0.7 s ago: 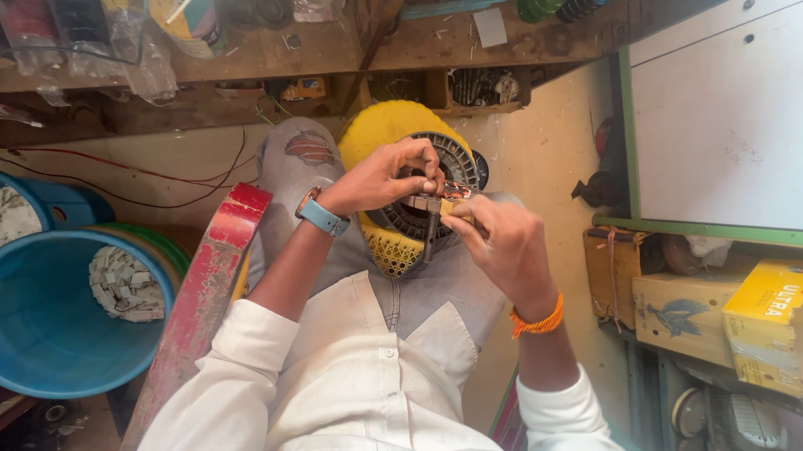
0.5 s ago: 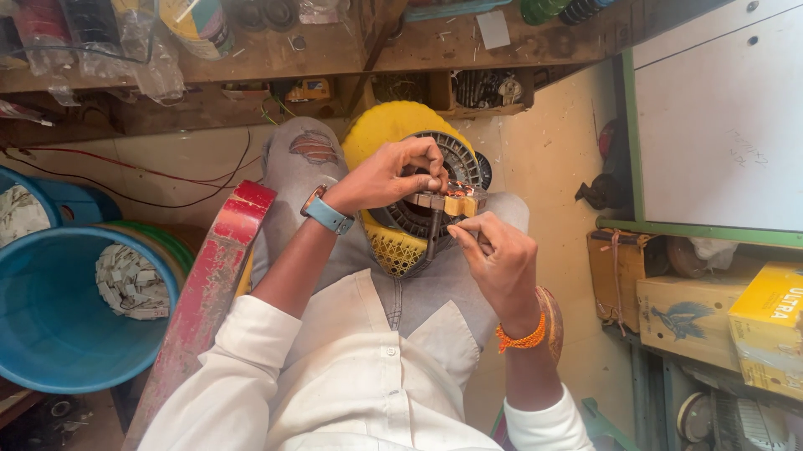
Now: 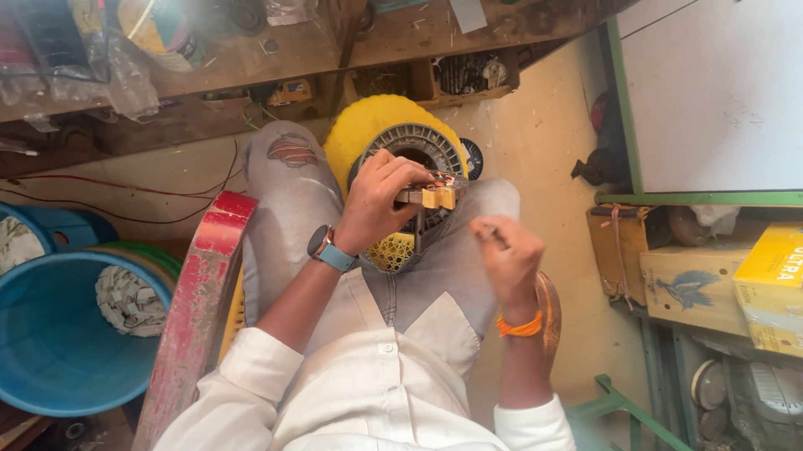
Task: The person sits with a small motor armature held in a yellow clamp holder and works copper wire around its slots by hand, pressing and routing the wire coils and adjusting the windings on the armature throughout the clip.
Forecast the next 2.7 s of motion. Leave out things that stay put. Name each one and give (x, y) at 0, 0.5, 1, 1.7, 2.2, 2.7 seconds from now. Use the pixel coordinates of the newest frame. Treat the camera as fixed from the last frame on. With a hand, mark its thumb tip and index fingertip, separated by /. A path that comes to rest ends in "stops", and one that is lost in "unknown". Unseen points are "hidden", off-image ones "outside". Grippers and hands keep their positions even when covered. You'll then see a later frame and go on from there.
thin copper wire: (467, 215) (453, 162) (420, 152) (430, 211) (428, 193) (431, 215)
left hand: (416, 201)/(428, 181) (419, 199)/(425, 179) (419, 170)/(414, 140) (423, 183)/(415, 164) (425, 182)/(416, 162) (425, 188)/(421, 168)
right hand: (478, 225)/(480, 222) (455, 154)/(468, 157) (420, 144)/(431, 140) (434, 214)/(448, 216) (433, 197)/(439, 195) (436, 225)/(441, 222)

